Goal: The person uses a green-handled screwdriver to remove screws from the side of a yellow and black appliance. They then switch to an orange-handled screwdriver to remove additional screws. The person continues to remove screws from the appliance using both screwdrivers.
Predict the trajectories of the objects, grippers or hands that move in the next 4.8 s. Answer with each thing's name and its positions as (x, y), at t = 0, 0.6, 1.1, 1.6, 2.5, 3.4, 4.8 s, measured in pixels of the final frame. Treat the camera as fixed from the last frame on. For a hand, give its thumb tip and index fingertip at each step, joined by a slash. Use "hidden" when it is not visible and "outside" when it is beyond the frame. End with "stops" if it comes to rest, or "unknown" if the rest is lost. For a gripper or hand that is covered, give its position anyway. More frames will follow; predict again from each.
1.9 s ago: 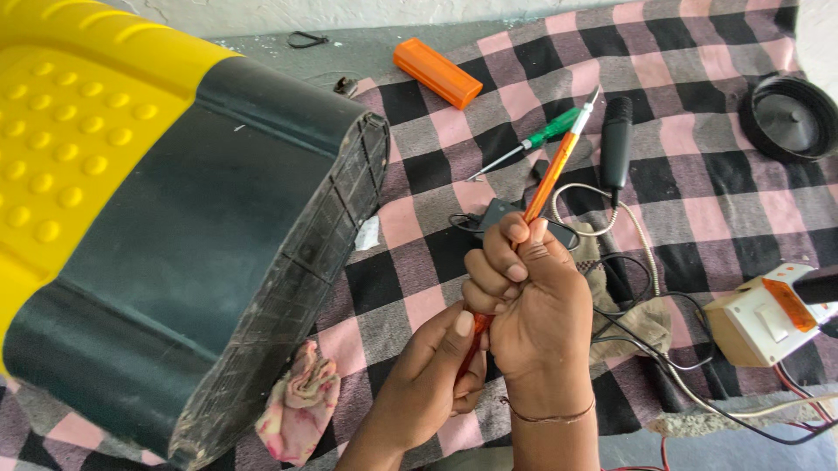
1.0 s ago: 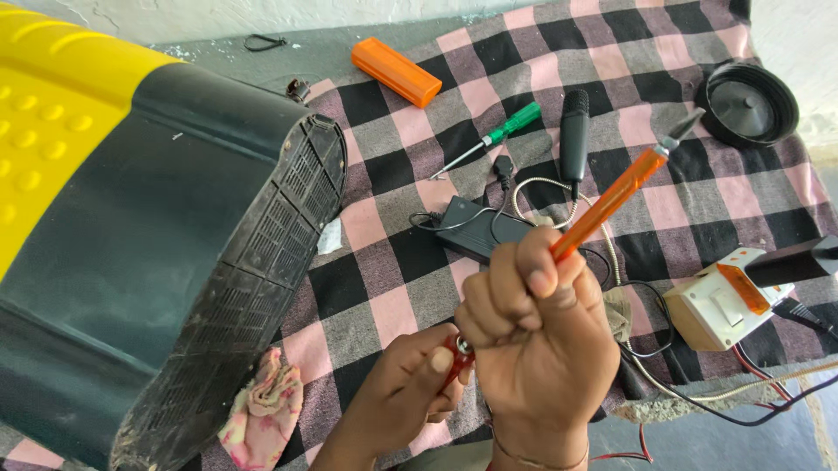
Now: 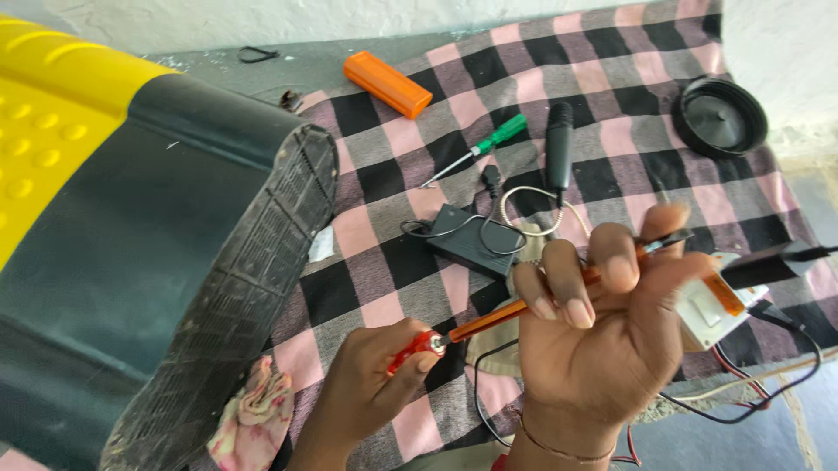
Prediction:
orange-handled screwdriver: (524, 306) (572, 334) (588, 344) (499, 230) (626, 307) (559, 293) (511, 296)
left hand: (434, 351)/(420, 360) (467, 365)/(456, 371) (482, 370)/(467, 375) (432, 330)/(450, 343) (488, 385)/(478, 362) (414, 338)/(492, 404) (307, 321)/(452, 344)
right hand: (697, 267)/(661, 228) (715, 311)/(720, 337) (744, 330)/(754, 343) (530, 225)/(454, 248) (618, 315)/(584, 347) (608, 252)/(592, 267) (610, 224)/(581, 258)

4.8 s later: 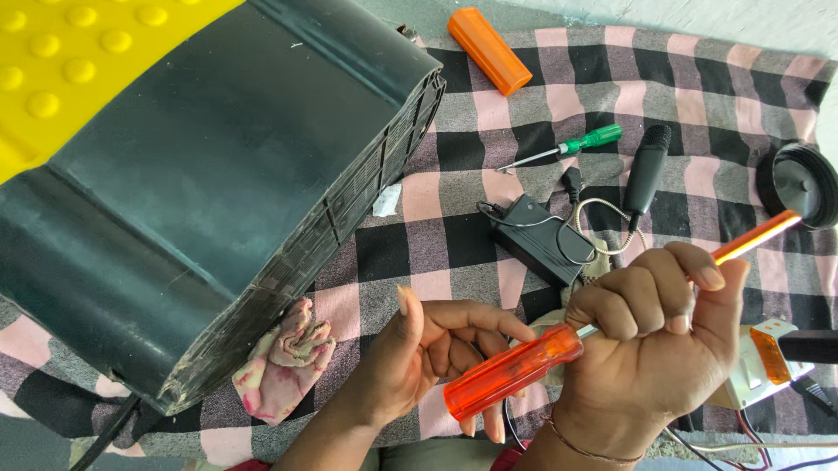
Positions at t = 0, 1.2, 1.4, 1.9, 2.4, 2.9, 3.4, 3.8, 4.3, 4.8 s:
orange-handled screwdriver: (622, 311) (593, 321) (574, 316) (517, 280) (500, 281) (477, 274) (485, 277) (487, 277) (645, 266) (573, 265)
left hand: (390, 279)/(528, 342) (373, 284)/(520, 345) (384, 292)/(523, 336) (464, 373)/(511, 291) (464, 382)/(503, 283) (450, 374)/(479, 274) (463, 378)/(485, 280) (468, 379)/(487, 283) (348, 259)/(402, 256) (453, 321)/(454, 267)
right hand: (740, 265)/(713, 293) (719, 255)/(686, 297) (682, 241)/(662, 276) (553, 208)/(548, 206) (521, 207)/(513, 199) (484, 202)/(462, 208) (492, 203)/(472, 209) (494, 202)/(474, 210) (666, 247)/(655, 233) (640, 235)/(613, 228)

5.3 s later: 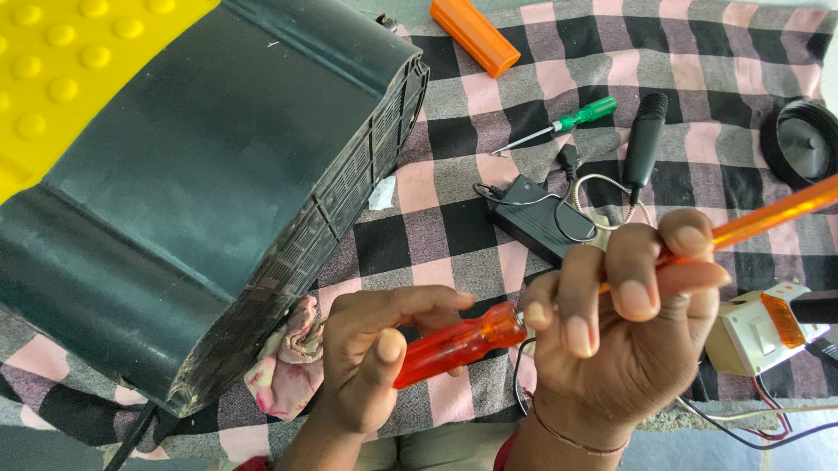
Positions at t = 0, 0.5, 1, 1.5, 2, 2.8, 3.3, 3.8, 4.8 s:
orange-handled screwdriver: (609, 285) (605, 297) (612, 316) (620, 366) (523, 237) (427, 256) (422, 305) (429, 376) (449, 218)
left hand: (388, 338)/(459, 302) (349, 390)/(464, 328) (476, 365)/(471, 305) (479, 369)/(476, 311) (488, 330)/(490, 306) (428, 303)/(425, 292) (430, 320)/(439, 285) (425, 342)/(431, 318) (442, 316)/(440, 326)
right hand: (708, 276)/(660, 274) (709, 281)/(671, 282) (711, 352)/(653, 306) (698, 418)/(634, 347) (565, 205)/(521, 185) (443, 218)/(403, 227) (429, 372)/(380, 358) outside/(365, 416) (453, 228)/(419, 226)

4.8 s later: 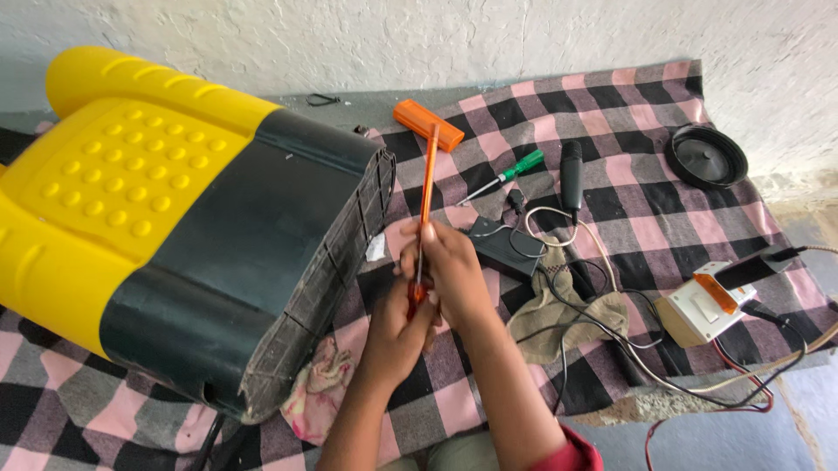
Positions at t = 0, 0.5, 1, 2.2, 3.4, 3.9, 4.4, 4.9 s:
orange-handled screwdriver: (424, 225) (402, 239) (400, 243) (452, 208) (400, 240) (475, 251) (338, 376) (363, 310)
left hand: (433, 295)/(434, 304) (412, 283)/(413, 296) (408, 293)/(415, 303) (430, 303)/(437, 316) (402, 319)/(415, 336) (445, 323)/(430, 338) (428, 314)/(419, 325) (330, 327)/(346, 289)
right hand: (427, 230)/(405, 235) (399, 213)/(395, 216) (397, 209)/(393, 216) (487, 120)/(461, 127) (408, 192)/(390, 232) (518, 194)/(485, 218) (250, 345)/(330, 347) (265, 337)/(308, 343)

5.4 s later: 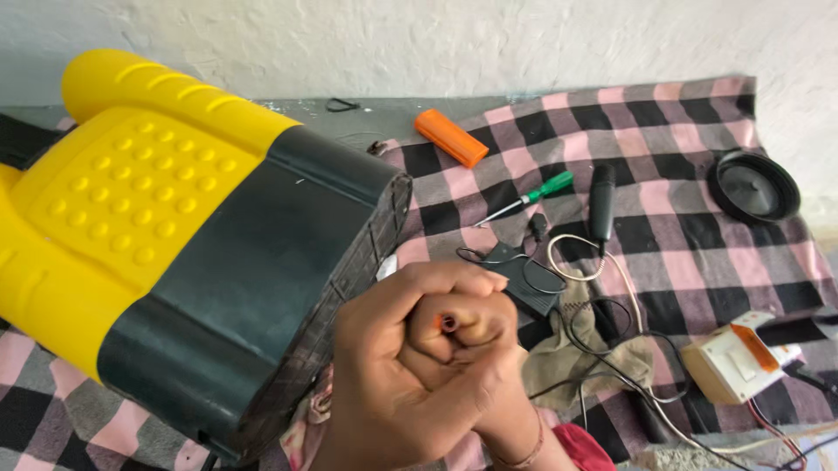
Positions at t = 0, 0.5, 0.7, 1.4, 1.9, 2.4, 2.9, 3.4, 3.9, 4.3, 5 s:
orange-handled screwdriver: (445, 323) (458, 335) (469, 323) (473, 316) (504, 255) (491, 255) (495, 257) (471, 268) (456, 301) (500, 233) (496, 227)
left hand: (494, 345)/(474, 273) (495, 335)/(488, 298) (496, 327)/(489, 293) (481, 340)/(482, 302) (447, 314)/(470, 284) (426, 298)/(466, 270) (430, 300)/(473, 277) (441, 301)/(483, 301) (435, 267)/(458, 267) (428, 193)/(433, 168) (416, 185)/(428, 162)
right hand: (398, 325)/(455, 350) (416, 332)/(459, 341) (418, 337)/(458, 343) (421, 331)/(456, 342) (494, 261)/(485, 267) (515, 236)/(473, 232) (519, 237)/(476, 236) (472, 254)/(447, 242) (475, 327)/(469, 252) (524, 263)/(518, 236) (523, 267)/(537, 230)

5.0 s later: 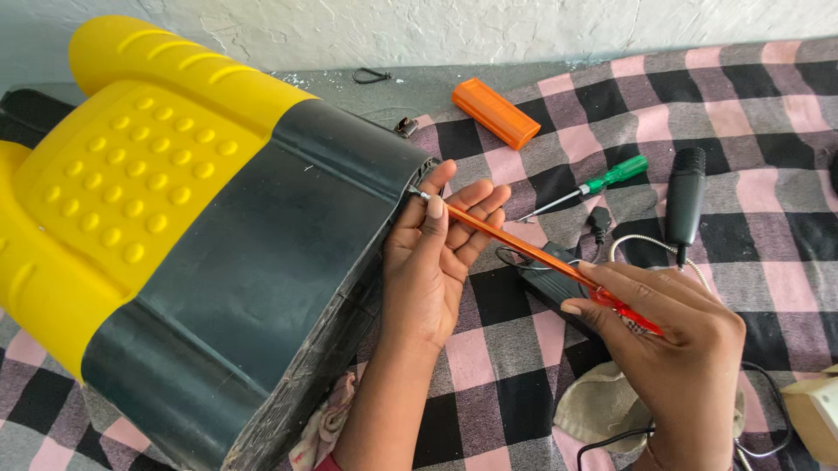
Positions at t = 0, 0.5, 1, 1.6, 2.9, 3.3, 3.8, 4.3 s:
orange-handled screwdriver: (537, 255) (542, 258) (542, 259) (536, 253) (496, 283) (495, 272) (732, 206) (640, 190)
left hand: (435, 198)/(454, 168) (433, 201)/(459, 171) (435, 203)/(464, 178) (435, 203)/(461, 185) (424, 206)/(437, 206) (418, 206)/(431, 207) (423, 212)/(446, 200) (416, 221)/(440, 216)
right hand: (570, 308)/(592, 263) (585, 308)/(599, 270) (593, 309)/(603, 273) (592, 301)/(604, 271) (539, 339)/(517, 329) (518, 325)/(535, 296) (638, 266)/(679, 242) (649, 249)/(673, 216)

